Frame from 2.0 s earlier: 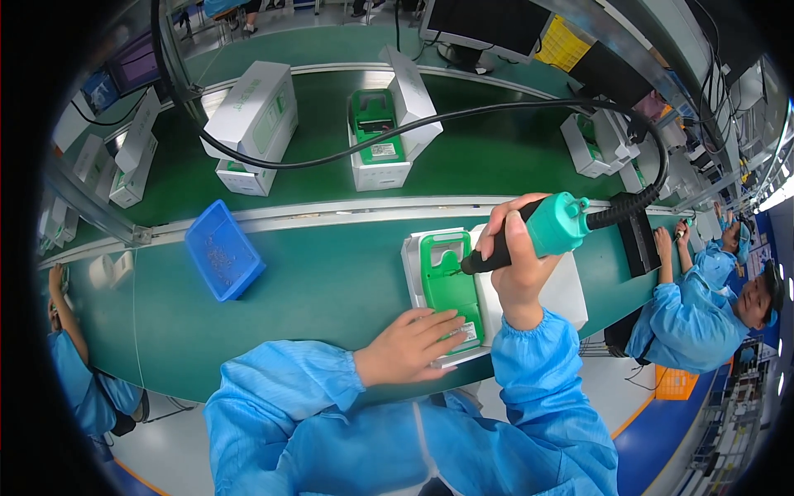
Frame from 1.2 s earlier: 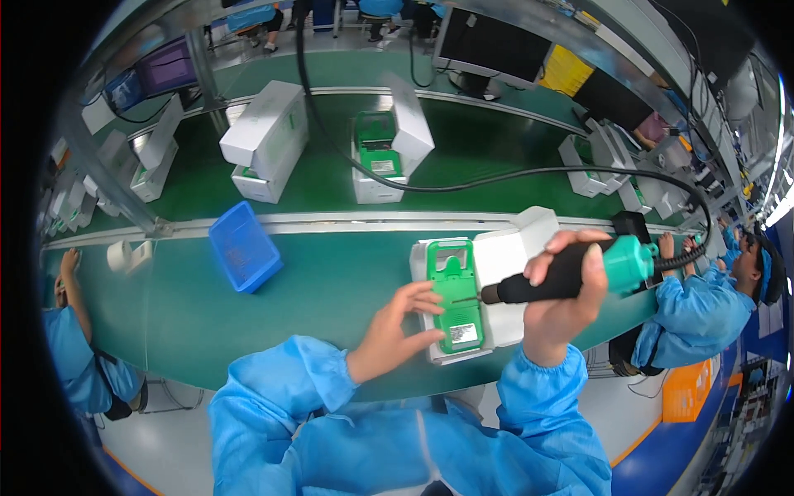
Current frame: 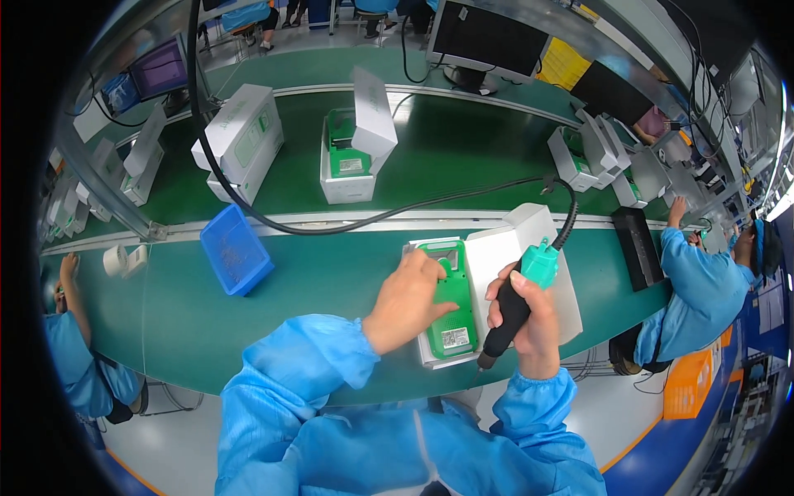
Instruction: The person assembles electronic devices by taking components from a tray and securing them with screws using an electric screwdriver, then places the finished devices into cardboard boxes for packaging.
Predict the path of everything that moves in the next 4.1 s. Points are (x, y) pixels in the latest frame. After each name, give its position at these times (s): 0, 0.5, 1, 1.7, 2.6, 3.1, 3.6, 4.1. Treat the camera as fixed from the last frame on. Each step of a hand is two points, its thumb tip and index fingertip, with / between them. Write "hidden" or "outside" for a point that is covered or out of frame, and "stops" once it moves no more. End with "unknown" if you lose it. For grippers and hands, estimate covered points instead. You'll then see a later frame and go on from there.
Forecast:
teal and black electric screwdriver: (519, 299) (480, 288) (497, 294) (515, 323) (592, 220) (580, 184) (575, 182) (574, 203)
white cardboard box with green device: (452, 301) (446, 299) (446, 304) (451, 161) (443, 134) stops
white cardboard box with green device: (603, 151) (603, 151) (603, 151) (603, 151) (603, 151) (603, 151) (609, 155) (603, 171)
green plastic battery cover: (452, 301) (405, 222) hidden hidden hidden hidden hidden hidden
left hand: (450, 303)/(441, 281) (398, 226)/(390, 223) (441, 306)/(433, 282) (412, 198)/(406, 182) (398, 237)/(401, 217) (402, 240)/(406, 226) (406, 237)/(409, 226) (413, 231)/(414, 221)
right hand: (518, 278)/(504, 274) (470, 265)/(463, 254) (498, 268)/(488, 254) (503, 311)/(499, 299) (580, 225)/(590, 213) (574, 195)/(579, 176) (569, 193)/(576, 180) (565, 214)/(575, 196)

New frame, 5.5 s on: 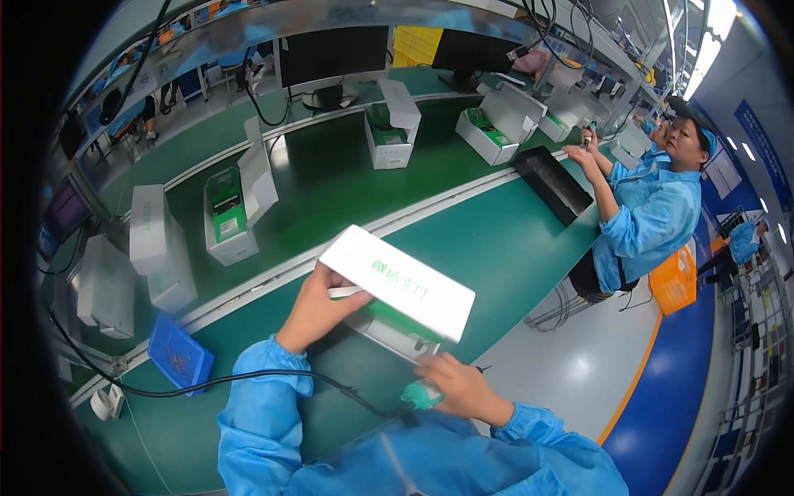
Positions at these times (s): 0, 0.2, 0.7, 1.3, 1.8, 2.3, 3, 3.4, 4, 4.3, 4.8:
teal and black electric screwdriver: (432, 389) (437, 390) (471, 334) (514, 296) (437, 233) (432, 223) (427, 217) (452, 217) (481, 216) (471, 210) (477, 206)
white cardboard box with green device: (395, 310) (393, 302) (392, 306) (385, 305) (391, 299) (393, 298) (407, 291) (414, 287) (425, 283) stops
left hand: (367, 298)/(354, 266) (356, 277)/(353, 257) (432, 361)/(419, 347) (428, 372)/(417, 330) (434, 361)/(422, 326) (436, 360)/(425, 324) unknown
right hand: (423, 398)/(419, 371) (427, 397)/(423, 372) (453, 341)/(459, 302) (497, 300)/(491, 272) (427, 225)/(427, 200) (415, 211)/(416, 192) (404, 219)/(401, 202) (433, 219)/(431, 190) (466, 212)/(465, 186) (460, 202)/(457, 182) (469, 198)/(463, 178)

